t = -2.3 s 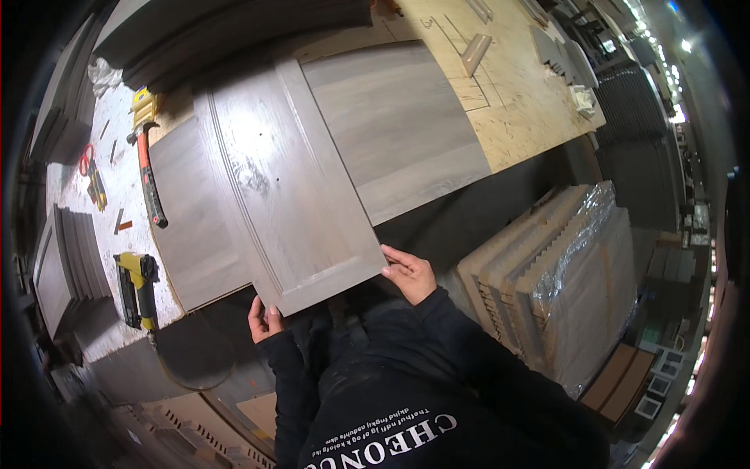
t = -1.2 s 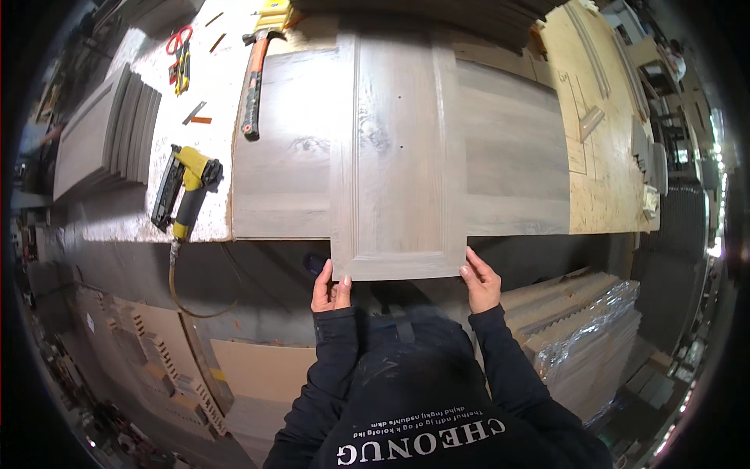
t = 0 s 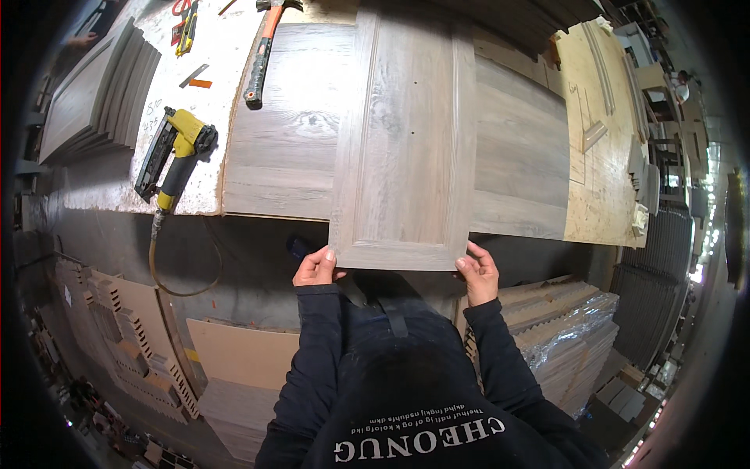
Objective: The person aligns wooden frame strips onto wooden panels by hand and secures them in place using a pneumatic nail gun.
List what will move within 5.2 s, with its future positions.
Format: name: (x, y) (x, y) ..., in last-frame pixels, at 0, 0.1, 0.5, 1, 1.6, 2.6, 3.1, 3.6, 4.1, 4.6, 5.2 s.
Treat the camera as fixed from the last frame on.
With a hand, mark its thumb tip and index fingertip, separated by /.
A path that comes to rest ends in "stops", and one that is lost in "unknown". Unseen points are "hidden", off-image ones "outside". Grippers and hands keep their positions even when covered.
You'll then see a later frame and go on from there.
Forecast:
grey wooden framed door panel: (407, 135) (408, 135) (407, 134) (414, 141) (400, 156) (416, 128) (416, 128) (416, 128) (416, 128) (416, 128) (393, 148)
yellow and black pneumatic nail gun: (176, 152) (176, 152) (176, 152) (176, 152) (176, 152) (195, 165) (184, 166) (227, 158) (171, 139) (177, 131) (177, 131)
left hand: (329, 251)/(329, 248) (329, 251)/(330, 248) (345, 261)/(326, 239) (365, 280)/(344, 258) (341, 307)/(327, 289) (197, 219)/(174, 198) (169, 222)/(147, 193) (128, 209)/(152, 189) (154, 178)/(156, 167) (253, 222)/(242, 203) (328, 266)/(313, 245)
right hand: (460, 261)/(467, 244) (460, 261)/(466, 244) (460, 260)/(467, 243) (470, 265)/(478, 246) (476, 220)/(483, 210) (209, 174)/(212, 171) (231, 188)/(232, 180) (248, 187)/(250, 177) (175, 176)/(194, 158) (490, 201)/(511, 187) (440, 213)/(459, 178)

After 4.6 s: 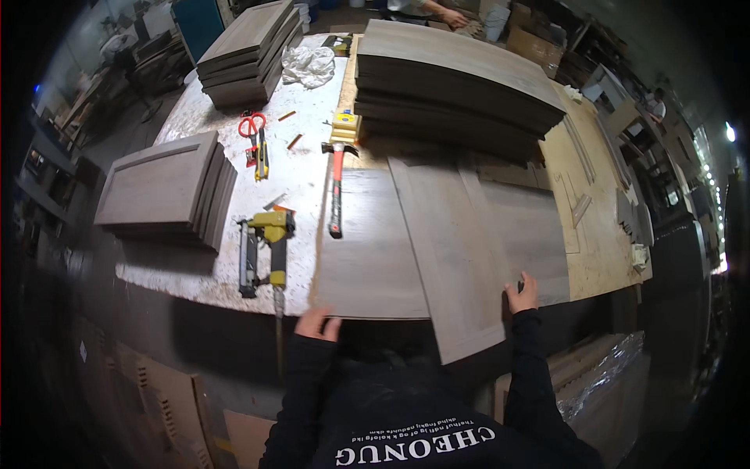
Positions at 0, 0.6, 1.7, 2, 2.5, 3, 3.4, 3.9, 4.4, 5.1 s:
grey wooden framed door panel: (454, 254) (432, 261) (428, 265) (428, 256) (433, 253) (433, 252) (437, 250) (437, 252) (434, 256) (442, 254)
yellow and black pneumatic nail gun: (266, 244) (266, 244) (266, 244) (266, 244) (266, 244) (266, 244) (266, 244) (266, 265) (355, 356) (365, 362)
left hand: (336, 321)/(327, 307) (392, 352)/(378, 338) (421, 357)/(407, 345) (420, 353)/(403, 341) (423, 354)/(401, 334) (420, 354)/(400, 334) (312, 298)/(292, 282) (259, 294)/(248, 265) (355, 381)/(357, 356) (366, 382)/(370, 363)
right hand: (505, 284)/(518, 270) (470, 301)/(480, 274) (436, 350)/(412, 309) unknown

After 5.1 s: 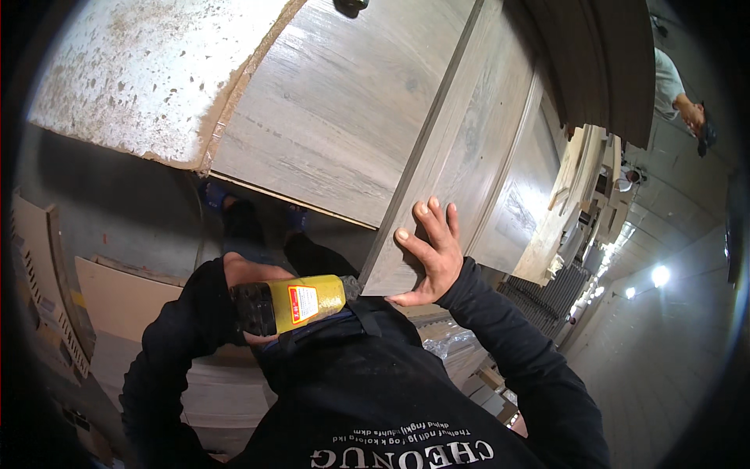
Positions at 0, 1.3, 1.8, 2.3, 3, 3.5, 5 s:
grey wooden framed door panel: (471, 158) (437, 138) (454, 199) (500, 197) (485, 202) (469, 194) (460, 184)
yellow and black pneumatic nail gun: (295, 303) outside stops
left hand: (285, 334)/(294, 294) (138, 37)/outside (318, 305)/(305, 281) (290, 243)/(249, 207) (331, 267)/(300, 230) (338, 272)/(310, 239) (350, 277)/(321, 250)
right hand: (393, 299)/(398, 232) (461, 260)/(453, 257) (411, 313)/(410, 307) (410, 286)/(438, 245) (387, 268)/(411, 226) (375, 275)/(382, 236) (375, 289)/(377, 223)

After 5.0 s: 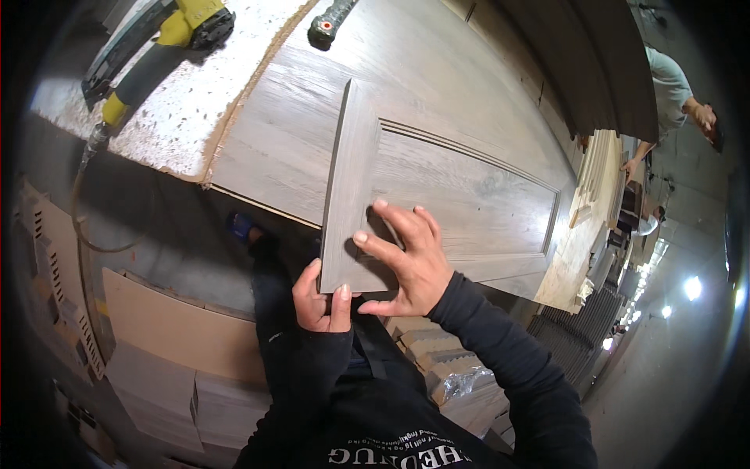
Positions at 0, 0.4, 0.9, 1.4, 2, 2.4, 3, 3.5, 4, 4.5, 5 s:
grey wooden framed door panel: (451, 197) (457, 200) (471, 203) (467, 213) (470, 206) (471, 208) (473, 208) (474, 208) stops
yellow and black pneumatic nail gun: (158, 47) (158, 47) (158, 47) (167, 191) (239, 295) (248, 301) (247, 299) (249, 303) (251, 305) (246, 301) (248, 300)
left hand: (344, 292)/(315, 264) (343, 290)/(320, 266) (192, 161)/(169, 108) (177, 243)/(190, 174) (234, 328)/(249, 290) (240, 331)/(256, 297) (234, 334)/(254, 297) (238, 335)/(258, 296) (241, 331)/(257, 306) (234, 334)/(255, 299) (238, 328)/(249, 289)
right hand: (367, 305)/(363, 236) (363, 292)/(335, 220) (373, 293)/(350, 226) (375, 296)/(344, 229) (371, 304)/(350, 236) (371, 308)/(350, 236) unknown

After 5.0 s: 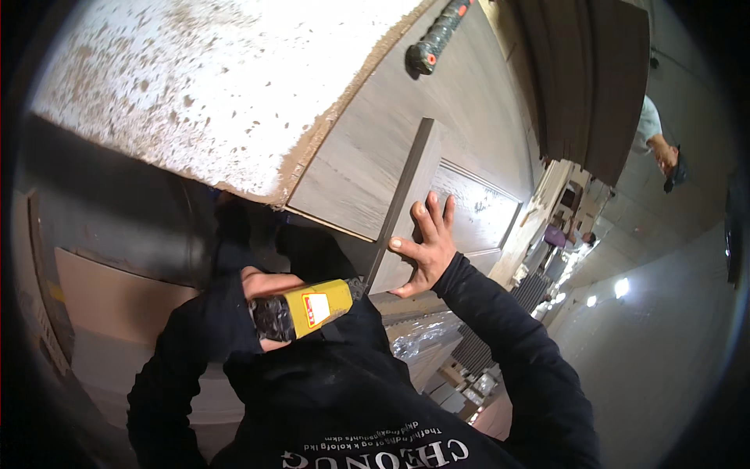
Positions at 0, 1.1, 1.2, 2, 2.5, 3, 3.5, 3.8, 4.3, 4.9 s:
grey wooden framed door panel: (469, 213) (483, 201) (483, 195) (496, 168) (468, 189) stops
yellow and black pneumatic nail gun: (308, 310) (258, 324) (257, 324) (257, 319) (173, 296) (193, 284) (307, 235) (344, 234) (402, 253) (435, 187)
left hand: (290, 334)/(298, 296) (257, 336)/(249, 307) (253, 335)/(246, 304) (257, 331)/(244, 302) (196, 324)/(155, 289) (236, 268)/(228, 229) (320, 256)/(333, 232) (329, 252)/(343, 227) (398, 261)/(399, 251) (439, 189)/(437, 188)
right hand: (392, 293)/(386, 240) (437, 282)/(462, 244) (448, 282)/(464, 247) (500, 261)/(506, 220) (404, 246)/(427, 198) (402, 244)/(424, 222) (403, 316)/(410, 306) (357, 360)/(360, 355) (356, 343)/(353, 339) (313, 346)/(308, 341)

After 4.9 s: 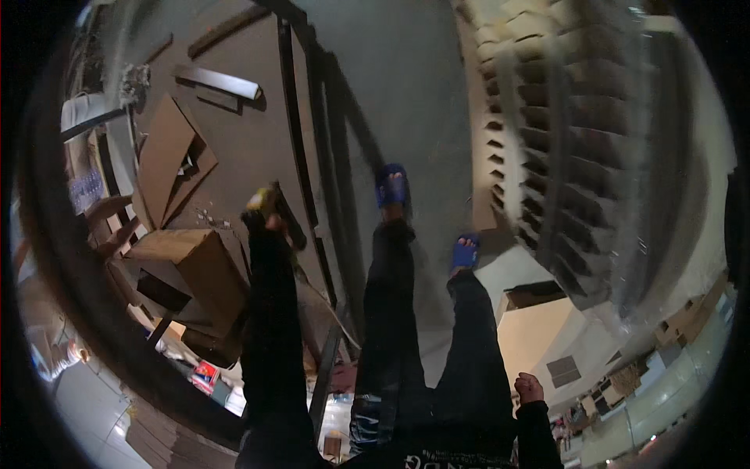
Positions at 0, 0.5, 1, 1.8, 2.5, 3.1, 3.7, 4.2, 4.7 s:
grey wooden framed door panel: (292, 445) (292, 445) (292, 445) (292, 445) (292, 445) (292, 445) (304, 446) (311, 408) (297, 430)
yellow and black pneumatic nail gun: (267, 209) (287, 175) (293, 173) (327, 201) outside outside outside outside outside
left hand: (261, 202)/(265, 194) (283, 184)/(283, 187) (292, 183)/(290, 185) (345, 319)/(341, 307) (410, 468)/(403, 467) outside (351, 458)/(338, 463) (329, 440)/(330, 441) outside/(320, 465)
right hand: (530, 378)/(526, 374) (521, 377)/(522, 373) (533, 371)/(535, 365) (506, 346)/(508, 333) (512, 326)/(506, 312) (310, 453)/(294, 448) (268, 419)/(251, 409) (260, 417)/(245, 400) outside/(232, 457)

